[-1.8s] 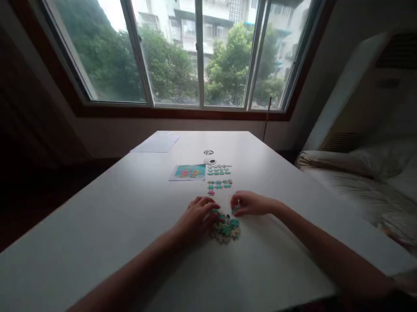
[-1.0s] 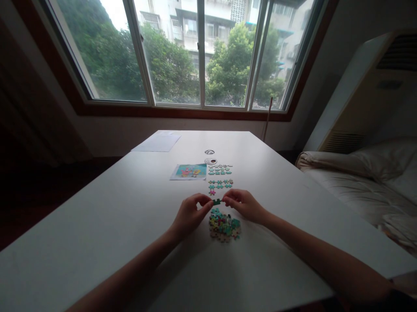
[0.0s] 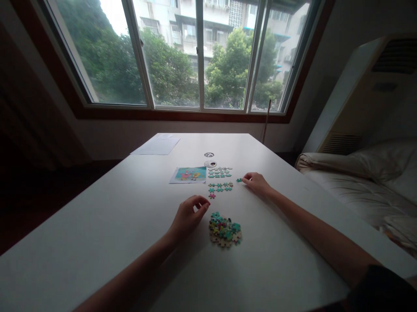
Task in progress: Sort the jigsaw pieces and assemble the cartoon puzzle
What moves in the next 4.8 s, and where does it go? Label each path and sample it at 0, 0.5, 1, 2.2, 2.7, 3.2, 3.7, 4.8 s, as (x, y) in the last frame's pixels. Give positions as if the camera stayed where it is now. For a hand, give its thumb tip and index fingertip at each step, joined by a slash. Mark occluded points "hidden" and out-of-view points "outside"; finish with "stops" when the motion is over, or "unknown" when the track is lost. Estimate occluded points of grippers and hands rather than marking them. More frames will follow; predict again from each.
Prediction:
green jigsaw piece: (240, 180) (235, 176) stops
teal green jigsaw piece: hidden hidden hidden (227, 213) (219, 210) (218, 208) (232, 188) (242, 177)
left hand: (208, 203)/(209, 206) (207, 204)/(209, 207) (208, 205)/(210, 208) (214, 216)/(219, 214) (215, 211)/(215, 212) (214, 207)/(214, 210) (210, 207)/(212, 208) (207, 209)/(210, 211)
right hand: (243, 179)/(243, 182) (237, 175)/(237, 176) (236, 175)/(236, 174) (229, 214)/(229, 213) (220, 213)/(224, 212) (221, 209)/(222, 212) (235, 190)/(235, 193) (244, 177)/(243, 175)

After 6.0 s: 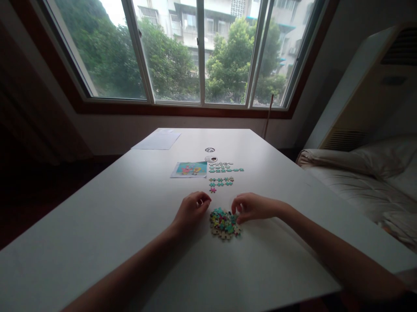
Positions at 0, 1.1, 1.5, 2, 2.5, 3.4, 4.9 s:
olive green jigsaw piece: (235, 217) (221, 202) (221, 202) (220, 203) (230, 189) (235, 163) (233, 163)
left hand: (207, 202)/(210, 204) (219, 209)/(219, 211) (220, 207)/(219, 210) (219, 203)/(217, 208) (213, 201)/(213, 205) stops
right hand: (239, 224)/(234, 216) (222, 203)/(219, 199) (222, 203)/(223, 200) (224, 201)/(224, 203) (233, 187)/(233, 191) (237, 163)/(238, 162) (230, 215)/(227, 212)

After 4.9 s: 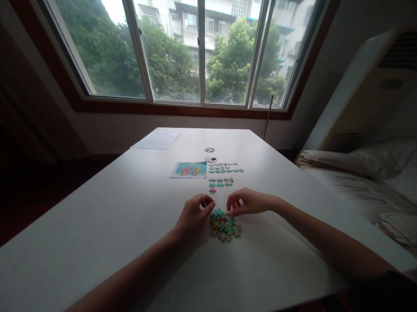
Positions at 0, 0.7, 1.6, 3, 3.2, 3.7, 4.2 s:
teal and pink jigsaw piece: (228, 213) (226, 209) (225, 202) (225, 196) (221, 192) stops
left hand: (213, 203)/(214, 207) (221, 211)/(221, 213) (218, 206)/(218, 209) (212, 204)/(213, 207) stops
right hand: (232, 218)/(229, 214) (226, 208)/(228, 208) (227, 201)/(229, 204) (226, 197)/(228, 196) (223, 193)/(224, 192) (220, 191)/(220, 190) (236, 178)/(234, 178)

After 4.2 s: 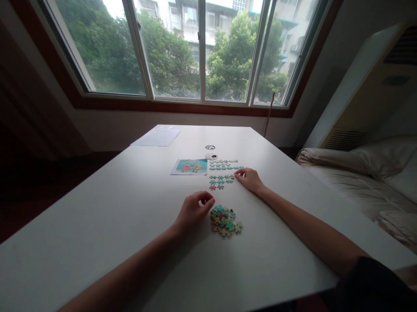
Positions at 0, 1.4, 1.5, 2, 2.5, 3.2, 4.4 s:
grey-green jigsaw piece: hidden (234, 213) (234, 213) (234, 213) (229, 207) (224, 196) (231, 187)
left hand: (213, 200)/(213, 204) (213, 201)/(213, 204) (213, 201)/(214, 205) (215, 201)/(215, 206) (223, 204)/(224, 210) (223, 199)/(222, 204) (213, 195)/(213, 203)
right hand: (236, 175)/(235, 175) (236, 220)/(230, 213) (237, 218)/(233, 214) (239, 219)/(235, 215) (237, 207)/(232, 205) (233, 197)/(231, 198) (234, 190)/(234, 192)

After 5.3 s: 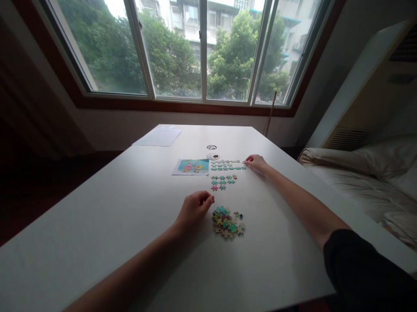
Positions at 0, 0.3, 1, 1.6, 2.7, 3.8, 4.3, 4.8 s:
jigsaw piece with dark spot: (240, 216) (240, 216) (240, 216) (241, 214) (226, 206) (237, 180) (251, 164) (245, 160)
left hand: (213, 197)/(214, 204) (213, 197)/(214, 204) (215, 198)/(215, 205) (217, 199)/(216, 206) (223, 204)/(222, 210) (219, 201)/(220, 205) stops
right hand: (245, 163)/(246, 162) (243, 162)/(243, 160) (240, 169)/(239, 169) (244, 217)/(244, 214) (230, 210)/(229, 212) (241, 182)/(241, 184) (252, 165)/(253, 166) (247, 161)/(246, 160)

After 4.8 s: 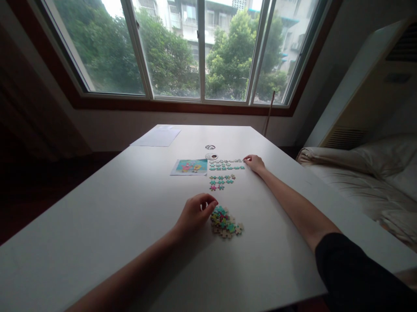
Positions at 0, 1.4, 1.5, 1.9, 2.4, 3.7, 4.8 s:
teal jigsaw piece with red tip: hidden (223, 215) (224, 215) (224, 209) (222, 201) (239, 182) (230, 188)
left hand: (216, 202)/(217, 207) (214, 202)/(216, 206) (214, 202)/(216, 207) (221, 211)/(222, 214) (221, 201)/(219, 208) (215, 200)/(215, 205) (216, 200)/(215, 205)
right hand: (246, 160)/(245, 160) (226, 219)/(222, 212) (226, 219)/(223, 214) (226, 210)/(226, 209) (225, 202)/(226, 205) (243, 182)/(243, 186) (235, 193)/(230, 192)

